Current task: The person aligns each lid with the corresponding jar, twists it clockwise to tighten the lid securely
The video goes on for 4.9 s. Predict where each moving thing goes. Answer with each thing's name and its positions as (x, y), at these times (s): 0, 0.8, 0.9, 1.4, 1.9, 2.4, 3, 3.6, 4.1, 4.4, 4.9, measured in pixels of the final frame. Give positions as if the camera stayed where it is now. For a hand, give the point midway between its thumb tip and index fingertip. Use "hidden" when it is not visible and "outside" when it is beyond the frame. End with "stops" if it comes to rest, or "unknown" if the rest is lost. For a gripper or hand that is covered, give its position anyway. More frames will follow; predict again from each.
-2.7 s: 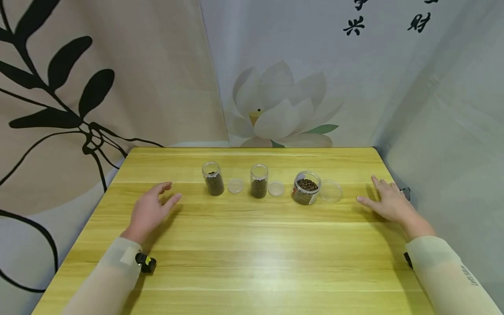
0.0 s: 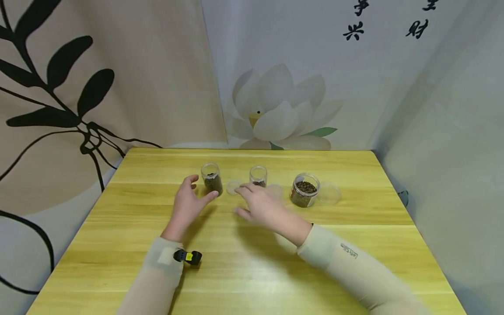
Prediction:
small round translucent lid: (233, 186) hidden hidden hidden hidden hidden hidden (224, 193) (225, 196) (227, 198) (238, 201)
right hand: (231, 198) (223, 192) (223, 191) (223, 192) (223, 187) (223, 186) (225, 189) (222, 192) (224, 196) (225, 198) (233, 201)

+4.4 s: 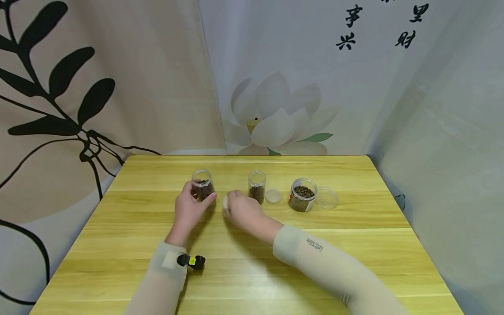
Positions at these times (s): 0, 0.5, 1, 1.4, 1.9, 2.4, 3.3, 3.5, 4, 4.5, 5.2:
narrow clear jar with dark contents: (202, 186) (207, 187) (212, 191) (220, 196) (228, 201) (237, 202) (245, 203) (246, 202) (247, 202) stops
small round translucent lid: (226, 203) (237, 206) (247, 206) (263, 202) (274, 196) (273, 193) (264, 194) (264, 196) (265, 198) stops
left hand: (204, 188) (207, 189) (213, 193) (219, 198) (227, 202) (234, 203) (242, 205) stops
right hand: (225, 203) (232, 205) (240, 205) (256, 199) (268, 194) (269, 191) (258, 194) (257, 195) (258, 197) (260, 202) (261, 200)

